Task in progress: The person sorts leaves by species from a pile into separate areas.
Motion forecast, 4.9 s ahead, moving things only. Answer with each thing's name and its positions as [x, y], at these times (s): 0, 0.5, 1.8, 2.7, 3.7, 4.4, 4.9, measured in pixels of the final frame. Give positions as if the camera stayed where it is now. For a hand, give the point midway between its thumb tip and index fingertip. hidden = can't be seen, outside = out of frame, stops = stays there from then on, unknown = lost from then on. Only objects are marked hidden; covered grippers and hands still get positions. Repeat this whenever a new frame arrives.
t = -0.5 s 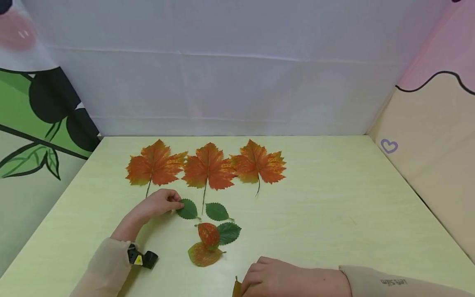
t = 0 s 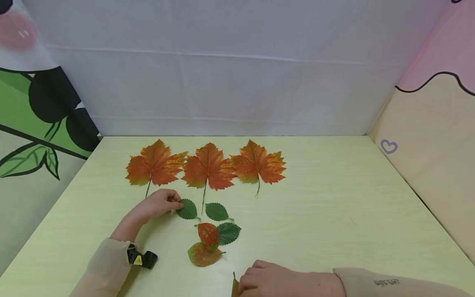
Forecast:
small orange leaf: [235, 288] [236, 288] [266, 210] [290, 168] [300, 159] [304, 153] [304, 154]
right hand: outside outside [263, 211] [282, 167] [294, 152] [298, 145] [296, 146]

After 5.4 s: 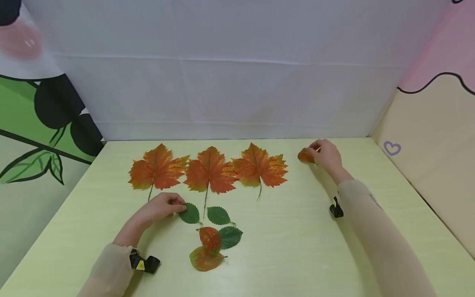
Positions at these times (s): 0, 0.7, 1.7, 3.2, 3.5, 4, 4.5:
small red-orange leaf: [210, 240] [210, 240] [210, 240] [212, 243] [213, 242] [220, 238] [235, 226]
right hand: [302, 149] [287, 163] [235, 209] [200, 239] [203, 242] [212, 237] [231, 224]

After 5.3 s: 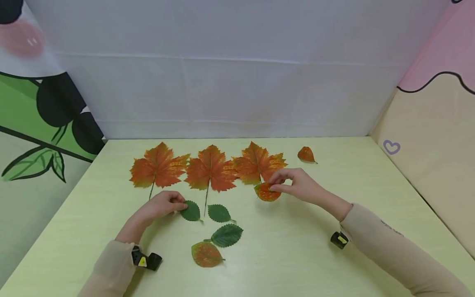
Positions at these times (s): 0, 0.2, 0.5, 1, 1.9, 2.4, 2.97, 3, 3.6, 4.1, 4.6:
small red-orange leaf: [268, 191] [275, 184] [285, 176] [299, 165] [318, 148] [319, 145] [317, 150] stops
right hand: [263, 187] [271, 181] [282, 172] [296, 163] [316, 146] [317, 144] [314, 148] [314, 149] [316, 150] [318, 149] [310, 156]

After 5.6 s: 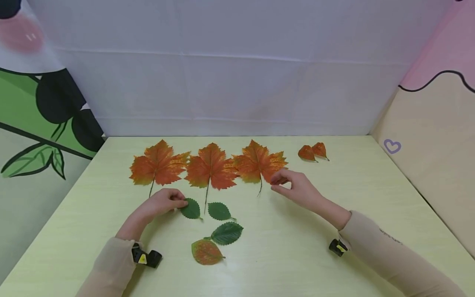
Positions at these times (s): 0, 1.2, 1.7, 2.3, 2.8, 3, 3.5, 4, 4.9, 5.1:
orange leaf with green edge: [207, 252] [207, 252] [207, 252] [201, 252] [199, 252] [197, 252] [203, 246] [216, 238] [261, 194] [269, 185]
right hand: [264, 185] [204, 238] [195, 256] [195, 260] [195, 255] [197, 258] [200, 252] [212, 229] [256, 184] [264, 177]

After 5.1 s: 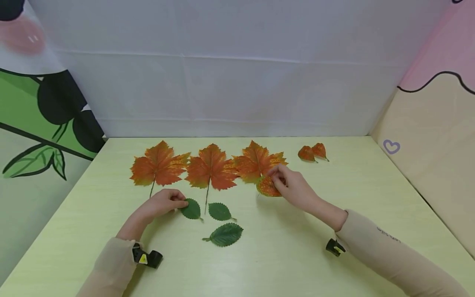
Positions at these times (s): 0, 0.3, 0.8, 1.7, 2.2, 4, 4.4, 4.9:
orange leaf with green edge: [269, 186] [280, 173] [299, 159] [331, 147] stops
right hand: [264, 177] [278, 168] [296, 155] [325, 145] [329, 145] [333, 147] [325, 147] [306, 156]

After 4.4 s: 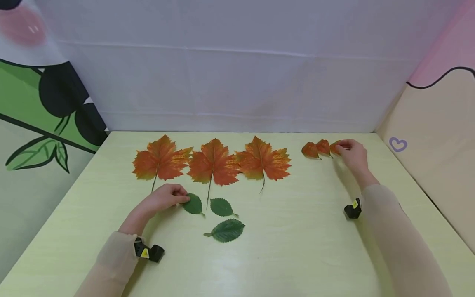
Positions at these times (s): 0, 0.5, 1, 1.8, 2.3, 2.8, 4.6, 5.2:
dark green veined leaf: [228, 230] [228, 230] [228, 230] [228, 230] [228, 230] [226, 231] [243, 220] [243, 220]
bright green leaf: hidden hidden hidden hidden hidden hidden [261, 214] [291, 198]
right hand: [330, 144] [310, 153] [287, 165] [255, 191] [238, 215] [228, 227] [250, 206] [278, 189]

